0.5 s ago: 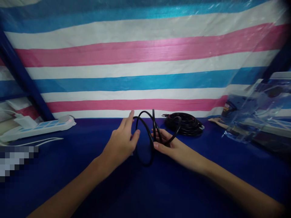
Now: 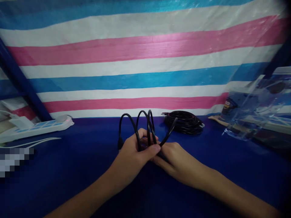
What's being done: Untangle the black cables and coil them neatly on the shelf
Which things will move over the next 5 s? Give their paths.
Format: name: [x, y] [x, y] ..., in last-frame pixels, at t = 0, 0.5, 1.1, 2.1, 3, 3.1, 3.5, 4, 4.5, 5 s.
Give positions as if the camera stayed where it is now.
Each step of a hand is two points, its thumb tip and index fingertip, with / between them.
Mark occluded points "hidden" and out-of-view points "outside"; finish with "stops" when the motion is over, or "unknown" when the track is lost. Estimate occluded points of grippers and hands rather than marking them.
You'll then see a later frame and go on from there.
short black cable with connectors: [146, 132] [149, 134] [153, 135] [156, 148] [154, 149] [153, 148] [154, 152] [161, 152] [153, 144] [156, 148]
left hand: [158, 141]/[157, 138] [138, 127]/[138, 124] [141, 128]/[139, 114] [148, 127]/[150, 138] [148, 130]/[147, 136] [148, 130]/[148, 134] [165, 157]/[166, 154] [163, 165]/[152, 176] [149, 140]/[138, 149] [146, 136]/[133, 149]
right hand: [149, 155]/[151, 157] [150, 159]/[154, 164] [171, 121]/[170, 125] [167, 131]/[162, 117] [170, 128]/[169, 111] [169, 128]/[161, 114] [172, 136]/[158, 121] [163, 148]/[155, 145] [159, 141]/[163, 150] [161, 133]/[159, 137]

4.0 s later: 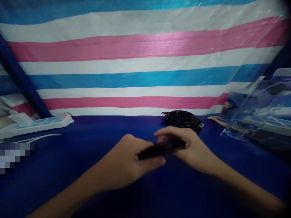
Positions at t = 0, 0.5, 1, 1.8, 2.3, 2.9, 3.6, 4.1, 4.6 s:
short black cable with connectors: [161, 149] [153, 142] [156, 145] [153, 148] [154, 157] [145, 128] [158, 138] [155, 141] [155, 146]
left hand: [162, 162]/[151, 172] [149, 137]/[138, 146] [146, 134]/[133, 145] [138, 120]/[141, 135] [144, 124]/[146, 145] [120, 112]/[123, 136] [148, 134]/[135, 144] [149, 143]/[132, 150] [147, 153]/[128, 153]
right hand: [162, 146]/[155, 142] [159, 139]/[163, 147] [161, 131]/[158, 135] [166, 122]/[158, 115] [161, 133]/[152, 124] [148, 148]/[142, 142] [166, 132]/[164, 132] [160, 132]/[177, 148] [158, 143]/[176, 153]

